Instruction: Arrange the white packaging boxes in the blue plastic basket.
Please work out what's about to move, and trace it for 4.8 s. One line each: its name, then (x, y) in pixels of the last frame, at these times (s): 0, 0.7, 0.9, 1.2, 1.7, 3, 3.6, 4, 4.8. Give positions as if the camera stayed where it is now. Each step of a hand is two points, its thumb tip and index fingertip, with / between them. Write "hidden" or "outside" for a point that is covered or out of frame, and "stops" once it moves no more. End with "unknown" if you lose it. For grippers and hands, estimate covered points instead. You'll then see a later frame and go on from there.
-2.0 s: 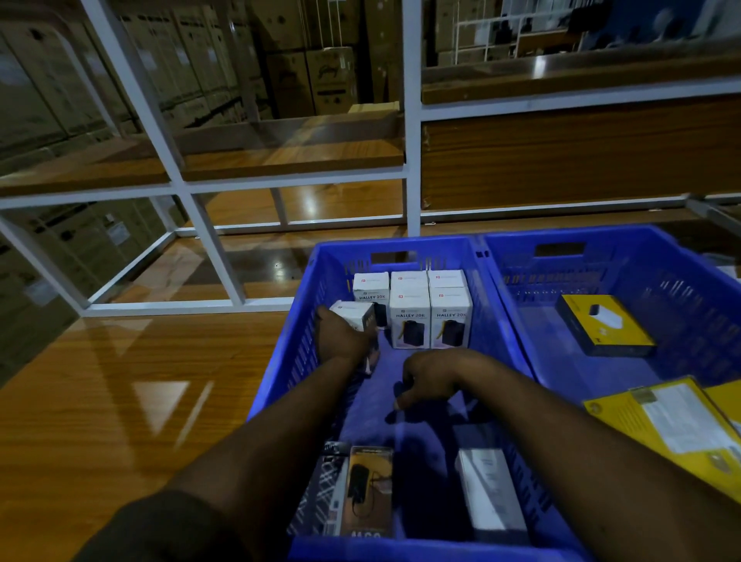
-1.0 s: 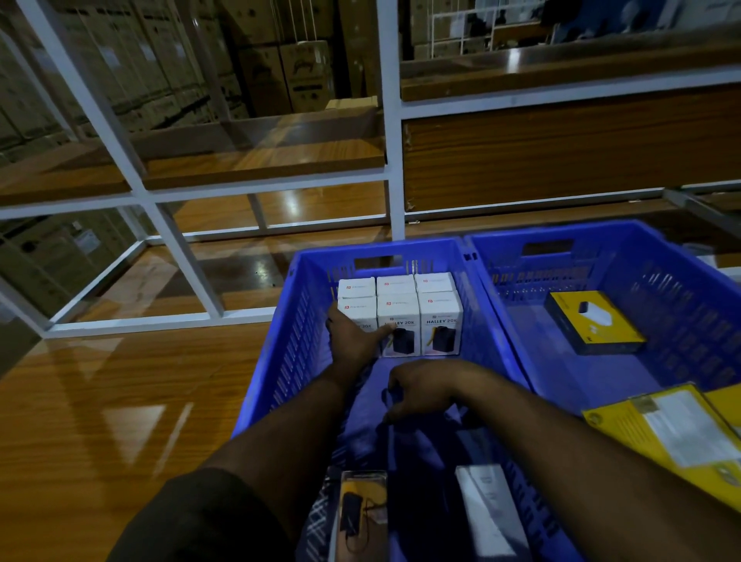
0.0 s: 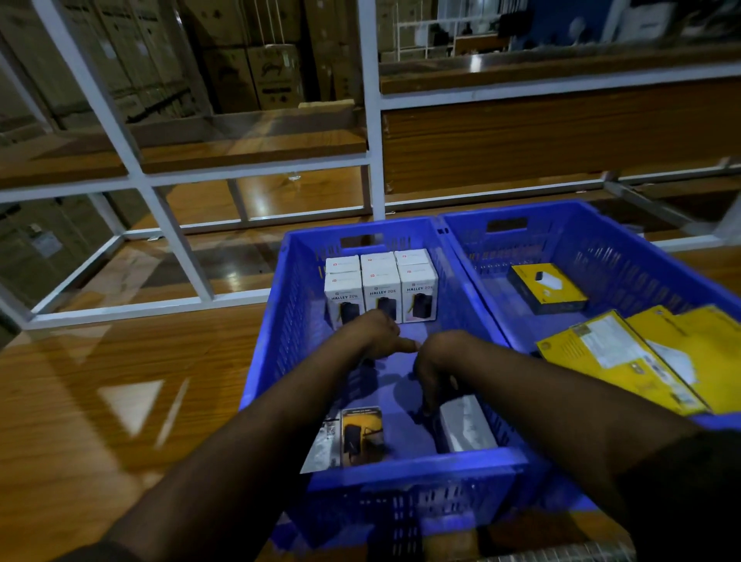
white charger box: (465, 425) (399, 331) (390, 297) (388, 295) (375, 297) (399, 296) (423, 303) (426, 310) (441, 292)
left hand: (417, 341)/(396, 341) (394, 290)/(375, 298) (370, 283)/(364, 294) (362, 278)/(364, 289) (361, 272)/(376, 277) (379, 277)/(397, 287) (400, 317)/(395, 303) (401, 335)/(388, 312) (403, 322)/(399, 316)
right hand: (427, 400)/(448, 392) (408, 307)/(415, 308) (412, 291)/(408, 288) (402, 292)/(398, 294) (374, 284)/(379, 282) (403, 266)/(402, 269) (417, 278)/(413, 275) (457, 252)/(447, 246) (449, 250)/(442, 254)

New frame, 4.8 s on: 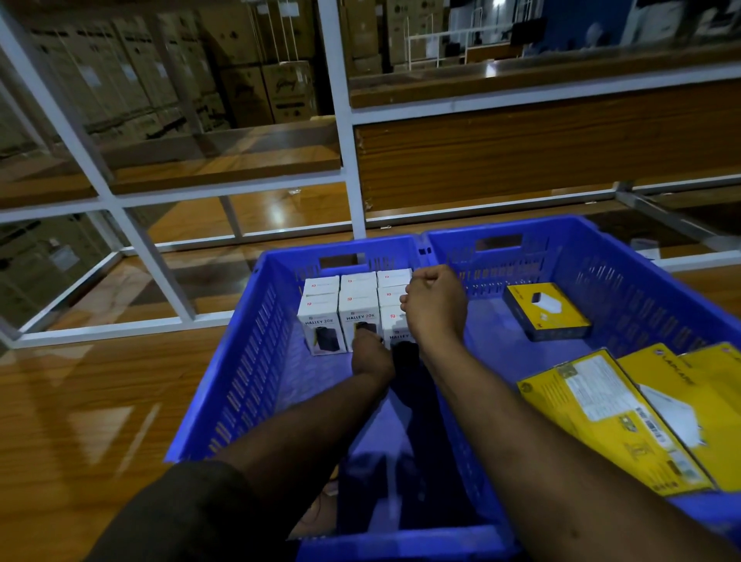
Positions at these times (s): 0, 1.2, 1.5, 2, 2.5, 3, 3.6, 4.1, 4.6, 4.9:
white charger box: (397, 328) (389, 345) stops
white charger box: (322, 510) (321, 489) (323, 406) (323, 340) (292, 349) (306, 324) (316, 358) (346, 347) (356, 340) (353, 334)
left hand: (382, 349)/(377, 343) (322, 382)/(315, 360) (316, 343)/(304, 349) (303, 308)/(320, 338) (301, 306)/(322, 327) (315, 321)/(332, 316) (324, 321)/(326, 349) (345, 304)/(362, 330) (364, 316)/(369, 336) (367, 326)/(371, 338)
right hand: (421, 275)/(414, 279) (292, 483)/(325, 482) (331, 377)/(344, 377) (347, 327)/(343, 317) (299, 342)/(302, 327) (322, 354)/(339, 305) (382, 327)/(393, 292) (383, 312)/(392, 292) (375, 308)/(380, 292) (372, 314)/(372, 298)

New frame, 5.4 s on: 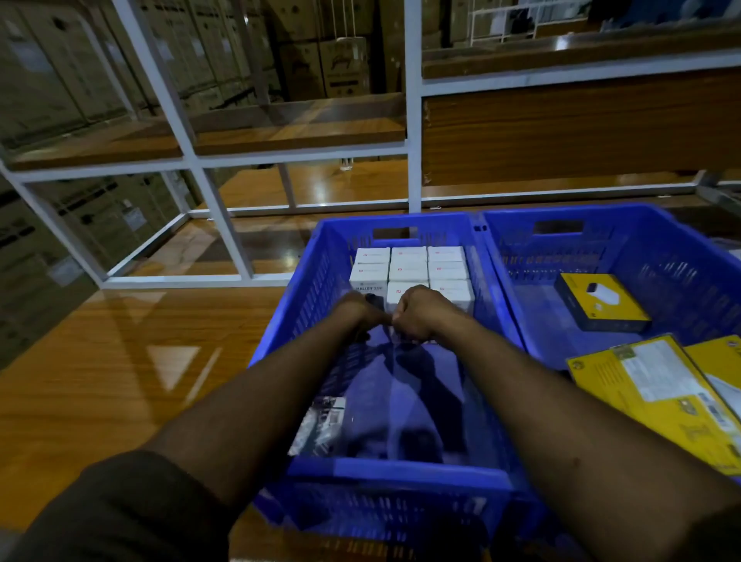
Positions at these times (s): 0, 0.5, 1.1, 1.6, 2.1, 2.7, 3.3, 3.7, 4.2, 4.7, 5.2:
white charger box: (320, 426) (320, 426) (316, 425) (380, 317) (388, 309) (393, 275) (379, 282) (387, 271) (354, 265) (359, 263) (337, 261)
left hand: (388, 323)/(376, 319) (374, 312)/(360, 306) (384, 299)/(373, 307) (370, 265)/(370, 289) (362, 271)/(371, 288) (384, 278)/(385, 263) (377, 263)/(385, 282) (373, 278)/(375, 285) (348, 251)/(352, 251) (350, 259)/(358, 252) (309, 225)/(361, 246)
right hand: (399, 328)/(401, 331) (312, 421)/(333, 413) (317, 414)/(336, 402) (376, 281)/(381, 290) (386, 281)/(377, 297) (392, 285)/(384, 315) (416, 233)/(395, 263) (399, 248)/(402, 257) (375, 283)/(374, 289) (364, 276)/(375, 262) (358, 260)/(356, 241)

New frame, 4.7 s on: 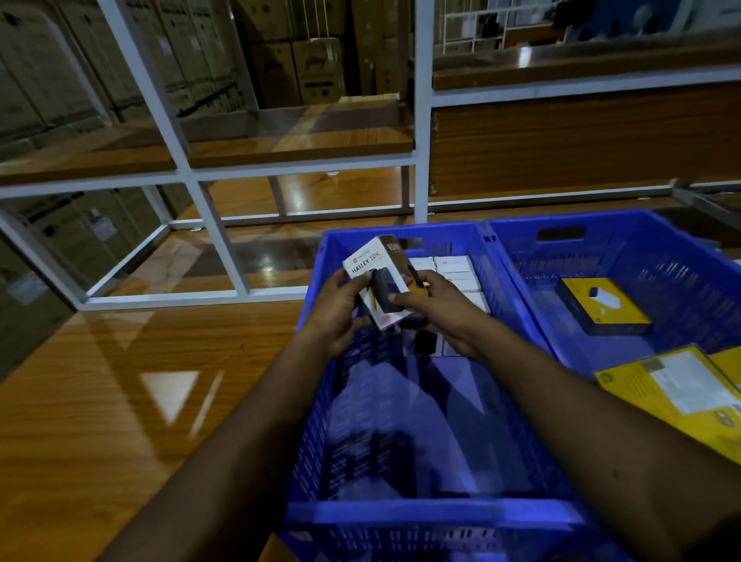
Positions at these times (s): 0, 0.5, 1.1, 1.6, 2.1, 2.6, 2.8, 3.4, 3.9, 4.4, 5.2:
white charger box: (383, 283) (363, 282) (365, 297) (368, 317) (380, 316) (380, 315) (381, 315) (385, 326) stops
left hand: (370, 277)/(376, 270) (328, 245)/(379, 263) (381, 305)/(366, 299) (389, 332)/(337, 314) (393, 341)/(355, 322) (393, 340)/(359, 322) (392, 341)/(349, 321) (391, 301)/(360, 286) (388, 285)/(364, 280) (405, 280)/(393, 262) (404, 284)/(395, 264)
right hand: (388, 296)/(395, 280) (384, 281)/(378, 259) (413, 292)/(405, 287) (406, 306)/(412, 308) (409, 308)/(413, 314) (412, 308)/(417, 314) (411, 308)/(416, 301) (425, 307)/(432, 294) (421, 294)/(448, 272) (413, 280)/(431, 262) (413, 281)/(430, 262)

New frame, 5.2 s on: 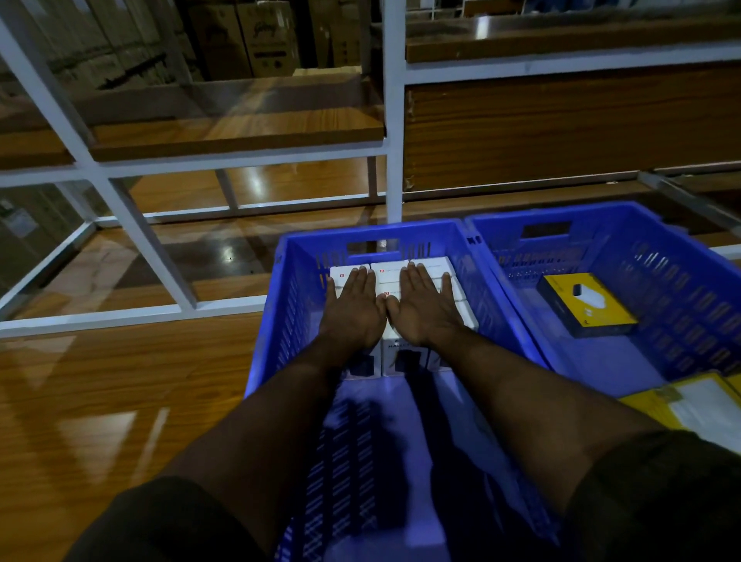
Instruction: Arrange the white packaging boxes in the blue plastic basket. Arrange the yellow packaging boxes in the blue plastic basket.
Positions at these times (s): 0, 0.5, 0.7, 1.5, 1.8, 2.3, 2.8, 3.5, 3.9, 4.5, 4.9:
yellow charger box: (691, 408) (691, 408) (691, 408) (691, 408) (691, 408) (622, 432) (611, 303) (594, 270) (577, 279) (597, 277) (575, 265)
left hand: (380, 295)/(367, 270) (380, 293)/(370, 272) (379, 284)/(370, 271) (522, 255)/(520, 254) (605, 277)/(597, 290) (595, 331)/(597, 345) (619, 272)/(614, 303) (578, 245)/(589, 279) (594, 277)/(599, 277) (585, 267)/(582, 272) (580, 246)/(571, 252)
right hand: (389, 292)/(407, 267) (388, 291)/(407, 267) (400, 289)/(415, 260) (532, 270)/(546, 251) (598, 339)/(640, 350) (639, 413)/(648, 399) (669, 264)/(654, 275) (636, 286)/(622, 261) (624, 277)/(612, 280) (657, 245)/(644, 253) (627, 281)/(612, 287)

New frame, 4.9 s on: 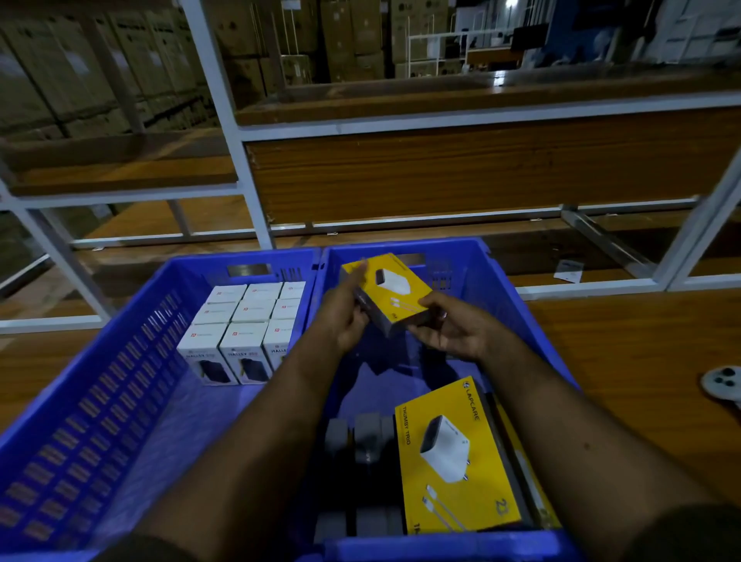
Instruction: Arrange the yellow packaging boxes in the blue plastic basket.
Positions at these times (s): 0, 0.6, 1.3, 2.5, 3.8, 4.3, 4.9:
yellow charger box: (390, 291) (391, 299) (400, 326) (397, 320) (412, 340) stops
yellow charger box: (453, 458) (453, 458) (453, 458) (453, 458) (428, 376) (404, 307) (403, 296)
left hand: (373, 273)/(382, 279) (366, 280)/(384, 300) (385, 311)/(389, 316) (387, 339)/(378, 339) (386, 305)/(392, 328) (382, 295)/(400, 308) (378, 292)/(389, 296)
right hand: (413, 305)/(410, 311) (412, 306)/(409, 287) (425, 336)/(408, 310) (424, 360)/(423, 360) (425, 318)/(432, 323) (373, 341)/(369, 320) (411, 291)/(414, 283)

